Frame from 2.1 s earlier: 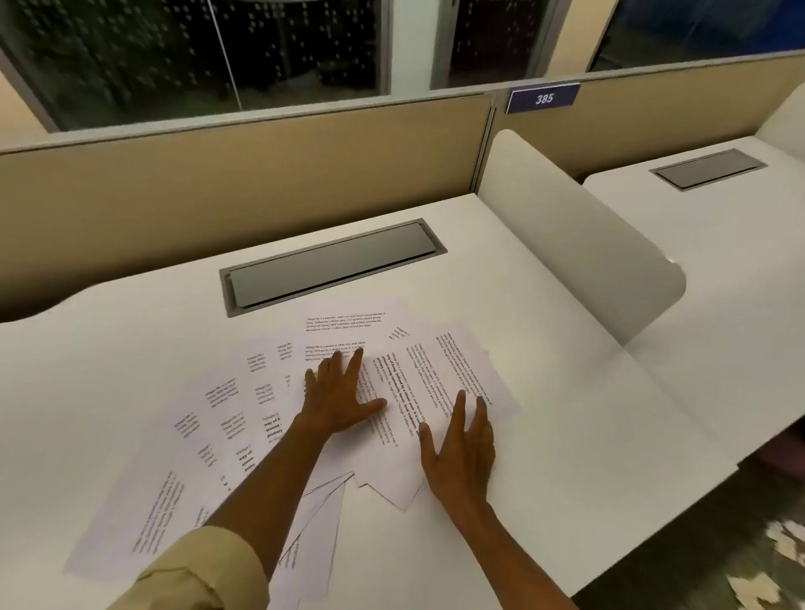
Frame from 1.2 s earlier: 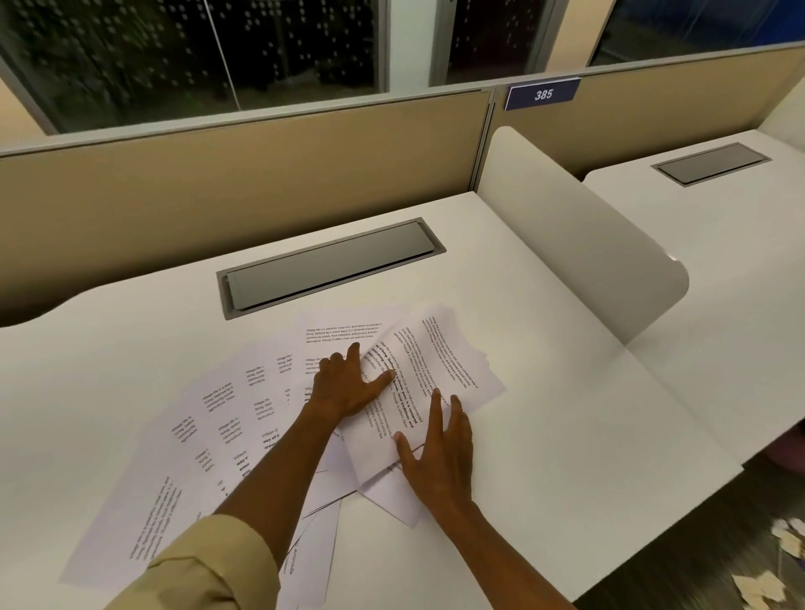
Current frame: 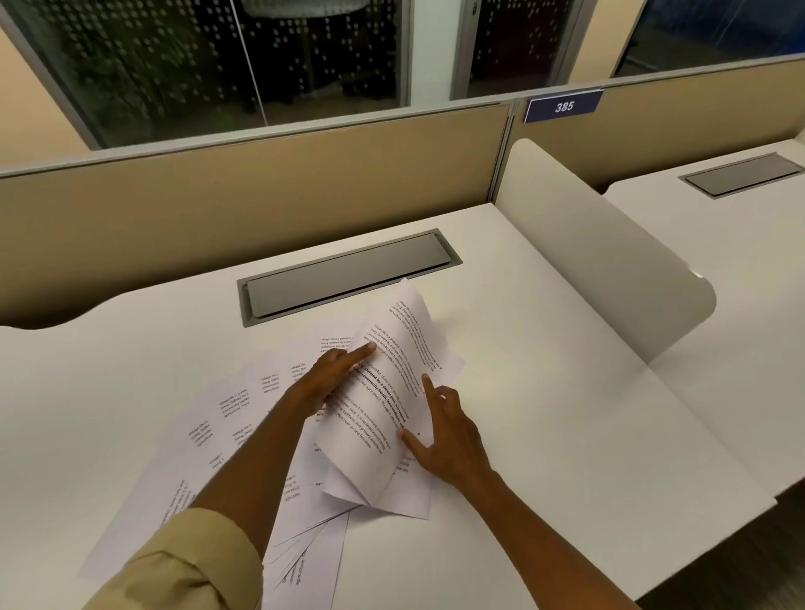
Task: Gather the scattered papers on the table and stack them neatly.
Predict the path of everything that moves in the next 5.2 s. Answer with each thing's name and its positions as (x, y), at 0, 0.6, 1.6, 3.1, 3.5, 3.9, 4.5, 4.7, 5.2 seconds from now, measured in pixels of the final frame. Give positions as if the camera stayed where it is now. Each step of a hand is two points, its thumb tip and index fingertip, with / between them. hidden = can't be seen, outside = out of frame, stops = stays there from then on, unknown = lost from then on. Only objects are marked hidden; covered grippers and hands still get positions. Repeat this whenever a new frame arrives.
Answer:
stack of white printed papers: (367, 402) (355, 414) (329, 430) (277, 469) (264, 486) (259, 486) (255, 490) (248, 494) (248, 489)
left hand: (378, 347)/(369, 364) (336, 391)/(306, 383) (323, 402)/(282, 407) (199, 499)/(153, 526) (200, 476)/(150, 493) (173, 485)/(138, 492) (167, 472)/(147, 492) (160, 467)/(145, 489) (167, 446)/(157, 478)
right hand: (397, 429)/(427, 373) (411, 403)/(429, 366) (392, 393)/(408, 395) (307, 434)/(325, 395) (289, 448)/(303, 399) (287, 450)/(310, 399) (275, 440)/(307, 408) (267, 447)/(304, 411) (264, 458)/(299, 419)

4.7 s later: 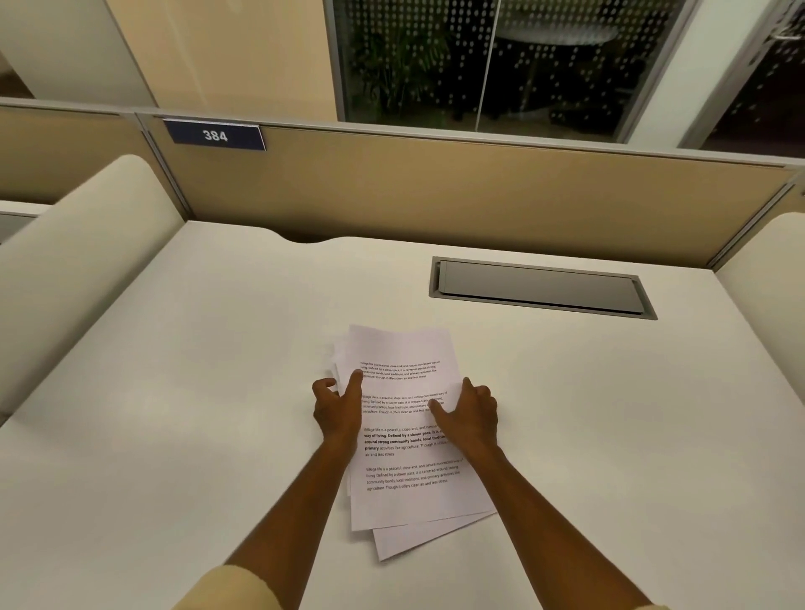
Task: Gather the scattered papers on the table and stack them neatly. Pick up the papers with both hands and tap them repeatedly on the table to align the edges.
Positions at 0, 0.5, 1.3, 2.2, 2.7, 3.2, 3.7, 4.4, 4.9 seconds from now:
stack of white printed papers: (404, 428) (406, 424) (409, 429) (443, 397) (479, 322) (491, 323) (492, 337) stops
left hand: (359, 372)/(340, 384) (370, 359)/(350, 379) (383, 371)/(345, 388) (412, 366)/(406, 347) (442, 297)/(433, 281) (451, 301)/(438, 287) (461, 293)/(447, 290) (438, 235)/(447, 283) (424, 252)/(438, 287)
right hand: (430, 399)/(464, 386) (426, 407)/(458, 390) (432, 406)/(463, 388) (478, 385)/(484, 375) (522, 316)/(530, 309) (537, 321)/(549, 310) (543, 319)/(557, 309) (607, 255)/(586, 291) (591, 268)/(579, 288)

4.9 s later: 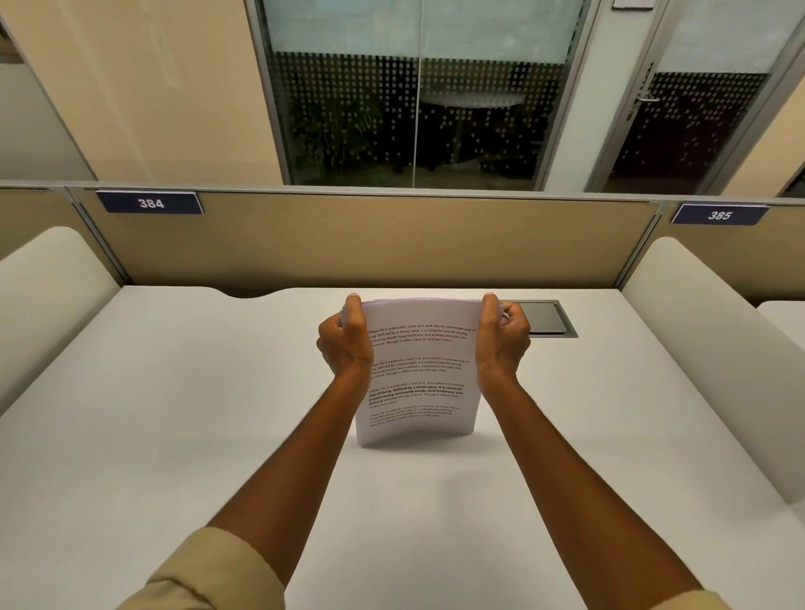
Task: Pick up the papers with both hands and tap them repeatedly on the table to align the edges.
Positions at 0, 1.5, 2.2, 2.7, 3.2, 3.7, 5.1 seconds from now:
stack of white printed papers: (421, 372) (420, 377) (421, 370) (419, 370) (422, 371) (420, 363) (427, 350)
left hand: (349, 297)/(367, 328) (362, 296)/(366, 342) (356, 276)/(359, 324) (383, 295)/(375, 320) (392, 375)/(388, 364) (384, 372)/(380, 361) (386, 352)/(381, 340)
right hand: (494, 298)/(488, 316) (488, 297)/(483, 337) (473, 297)/(481, 318) (447, 361)/(460, 347) (450, 370)/(462, 355) (452, 376)/(465, 355) (455, 370)/(470, 353)

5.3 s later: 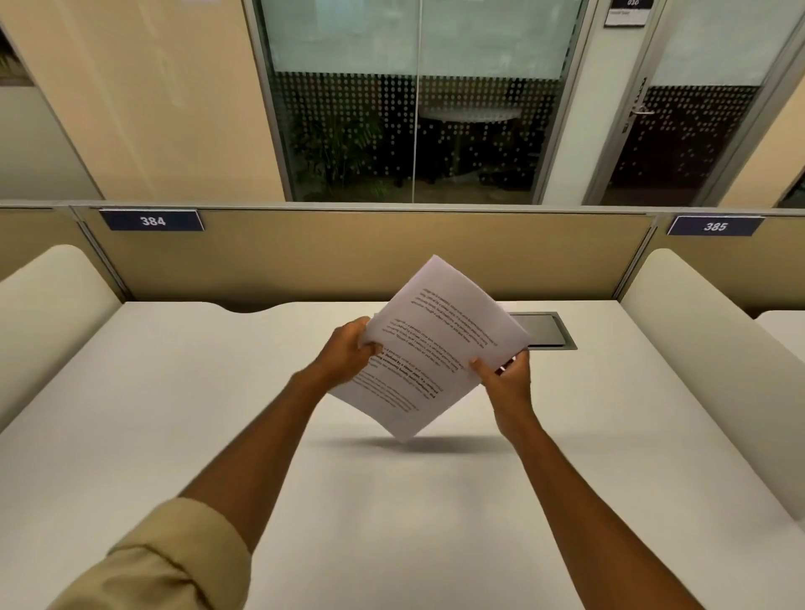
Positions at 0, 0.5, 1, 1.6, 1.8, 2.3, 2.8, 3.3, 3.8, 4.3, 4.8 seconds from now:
stack of white printed papers: (424, 350) (413, 359) (426, 378) (422, 380) (418, 378) (412, 397) (411, 396) (417, 347) (418, 355) (425, 366) (433, 370)
left hand: (375, 345)/(376, 338) (386, 337)/(395, 331) (374, 363)/(366, 354) (359, 386)/(359, 373) (355, 389)/(354, 375) (350, 412)/(345, 395) (350, 412)/(348, 398) (356, 337)/(357, 327) (373, 314)/(386, 310) (390, 319)/(393, 315) (379, 359)/(384, 356)
right hand: (469, 357)/(501, 337) (480, 362)/(487, 349) (492, 359)/(491, 354) (489, 373)/(489, 362) (483, 381)/(484, 370) (471, 407)/(479, 389) (473, 404)/(479, 391) (485, 375)/(499, 360) (472, 356)/(474, 343) (461, 342)/(460, 335) (473, 355)/(473, 345)

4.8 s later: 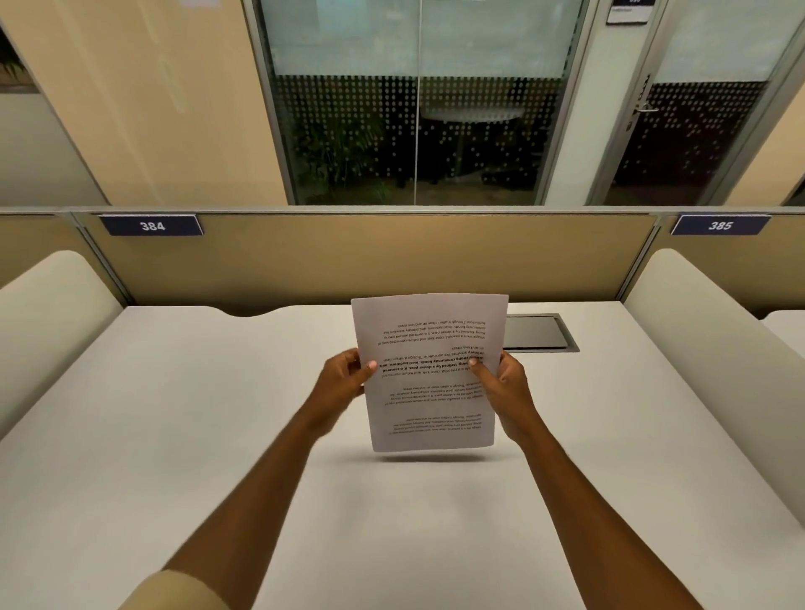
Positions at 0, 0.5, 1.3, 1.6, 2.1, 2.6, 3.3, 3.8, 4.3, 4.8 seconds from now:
stack of white printed papers: (430, 375) (420, 378) (416, 383) (423, 359) (403, 360) (422, 379) (427, 390) (420, 396) (419, 395) (417, 384)
left hand: (376, 364)/(381, 362) (372, 369)/(375, 362) (372, 382)/(370, 370) (374, 348)/(375, 342) (381, 324)/(375, 327) (397, 345)/(388, 343) (360, 394)/(364, 382) (347, 403)/(350, 393) (345, 408)/(348, 397) (354, 369)/(356, 362)
right hand: (471, 360)/(471, 349) (458, 372)/(459, 361) (451, 384)/(453, 372) (462, 363)/(469, 352) (478, 347)/(487, 329) (481, 350)/(480, 347) (494, 369)/(493, 362) (481, 385)/(483, 377) stops

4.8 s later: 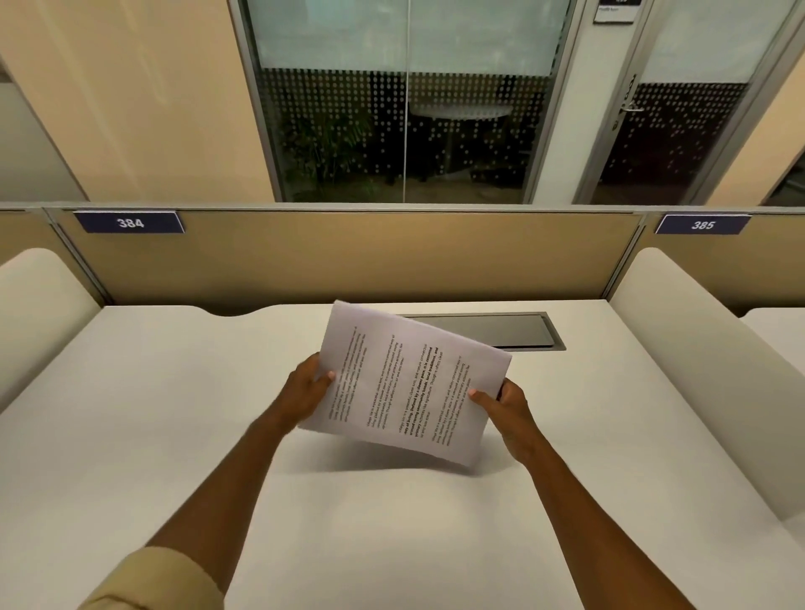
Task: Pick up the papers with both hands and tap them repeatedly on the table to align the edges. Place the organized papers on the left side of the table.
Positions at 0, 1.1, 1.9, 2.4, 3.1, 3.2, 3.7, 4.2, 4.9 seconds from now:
stack of white printed papers: (404, 385) (427, 384) (442, 389) (426, 405) (347, 410) (327, 409) (190, 400) (108, 371) (106, 351)
left hand: (339, 370)/(341, 362) (390, 316)/(391, 315) (384, 405)/(391, 400) (371, 419)/(375, 416) (288, 425)/(275, 408) (267, 423)/(256, 406) (127, 405)/(125, 388) (46, 373)/(49, 364) (52, 354)/(52, 348)
right hand: (470, 391)/(474, 378) (479, 377)/(477, 372) (490, 391)/(485, 391) (481, 408)/(470, 409) (401, 401)/(401, 374) (380, 400)/(380, 373) (241, 391)/(249, 367) (152, 366)/(166, 346) (135, 350)/(143, 342)

